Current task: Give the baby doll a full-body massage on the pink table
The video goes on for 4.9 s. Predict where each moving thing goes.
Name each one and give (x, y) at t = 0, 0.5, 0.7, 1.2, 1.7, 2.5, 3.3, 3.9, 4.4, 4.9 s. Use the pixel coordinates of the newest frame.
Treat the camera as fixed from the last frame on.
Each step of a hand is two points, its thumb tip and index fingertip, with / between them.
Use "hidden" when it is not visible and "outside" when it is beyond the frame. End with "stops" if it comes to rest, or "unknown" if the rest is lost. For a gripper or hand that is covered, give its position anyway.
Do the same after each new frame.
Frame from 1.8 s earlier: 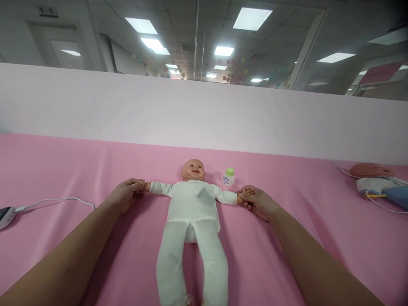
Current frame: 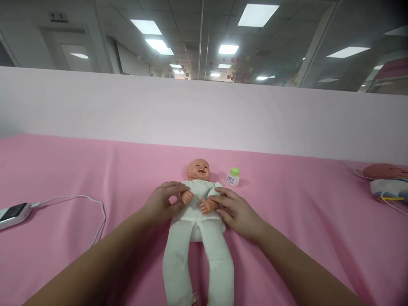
left hand: (186, 199)/(189, 190) (184, 202)/(192, 190) (173, 187)/(174, 181) (159, 183)/(159, 183) (181, 196)/(184, 188) (172, 186)/(172, 182) (169, 183)/(165, 183) (178, 204)/(189, 192) (177, 186)/(176, 184) (163, 179)/(165, 182)
right hand: (221, 208)/(211, 197) (218, 207)/(209, 198) (227, 193)/(227, 181) (238, 187)/(242, 182) (225, 201)/(218, 191) (235, 188)/(238, 178) (240, 186)/(243, 180) (220, 211)/(208, 204) (232, 191)/(235, 183) (241, 187)/(247, 183)

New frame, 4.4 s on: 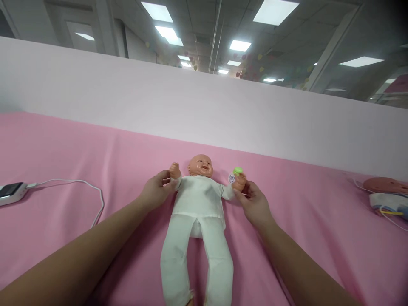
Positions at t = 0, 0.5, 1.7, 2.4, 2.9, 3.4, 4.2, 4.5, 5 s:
left hand: (178, 180)/(178, 177) (164, 171)/(166, 175) (173, 176)/(173, 173) (178, 181)/(179, 179) (181, 202)/(195, 191) (172, 177)/(172, 176) (177, 183)/(179, 177) (182, 194)/(189, 186) (181, 191)/(187, 183)
right hand: (235, 190)/(237, 182) (243, 187)/(248, 183) (236, 188)/(237, 179) (233, 195)/(231, 186) (224, 212)/(209, 203) unknown

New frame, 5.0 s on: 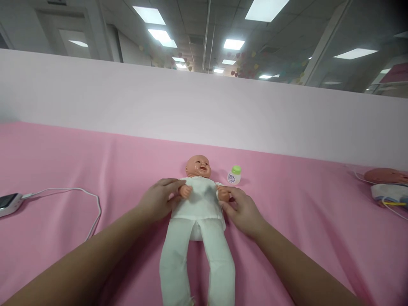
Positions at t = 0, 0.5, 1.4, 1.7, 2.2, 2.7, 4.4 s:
left hand: (180, 193)/(185, 185) (154, 177)/(153, 178) (182, 197)/(192, 191) (179, 189)/(183, 180) (156, 179)/(157, 178) (161, 173)/(160, 174) unknown
right hand: (223, 200)/(219, 189) (246, 186)/(247, 190) (220, 208)/(208, 202) (228, 192)/(230, 178) (244, 187)/(243, 188) (244, 184)/(252, 177) (241, 184)/(240, 184)

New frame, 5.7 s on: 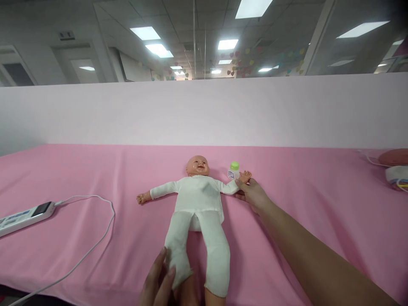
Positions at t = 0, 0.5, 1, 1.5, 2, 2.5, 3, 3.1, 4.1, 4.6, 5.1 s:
right hand: (235, 179)/(239, 178) (235, 180)/(238, 176) (225, 187)/(228, 172) (215, 206)/(202, 199) (219, 195)/(214, 185) (242, 182)/(243, 183) (225, 189)/(226, 175) (220, 195)/(218, 181) (238, 179)/(243, 172) (243, 180)/(248, 177) (214, 198)/(205, 189)

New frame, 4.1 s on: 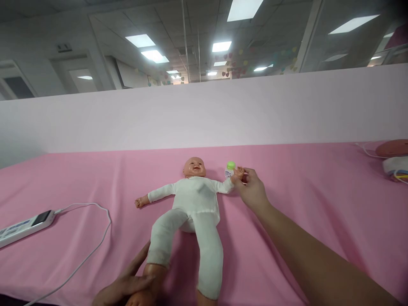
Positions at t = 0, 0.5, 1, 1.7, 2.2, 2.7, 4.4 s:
right hand: (233, 178)/(238, 171) (240, 179)/(245, 176) (210, 199)/(200, 190) (210, 198)/(201, 188) (236, 183)/(238, 181) (227, 182)/(234, 170) (236, 178)/(240, 174)

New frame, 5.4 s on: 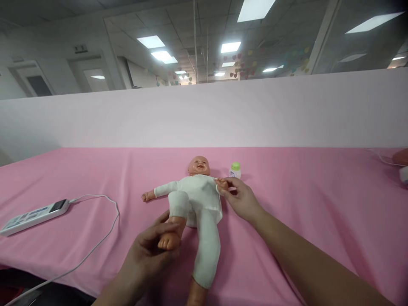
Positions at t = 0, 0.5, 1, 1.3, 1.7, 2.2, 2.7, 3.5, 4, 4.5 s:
right hand: (223, 190)/(220, 182) (241, 182)/(252, 176) (228, 186)/(229, 170) (218, 198)/(208, 191) (215, 202)/(204, 204) (238, 178)/(244, 171) (242, 179)/(244, 180) (216, 205)/(209, 205) (242, 177)/(249, 172) (249, 186)/(253, 186)

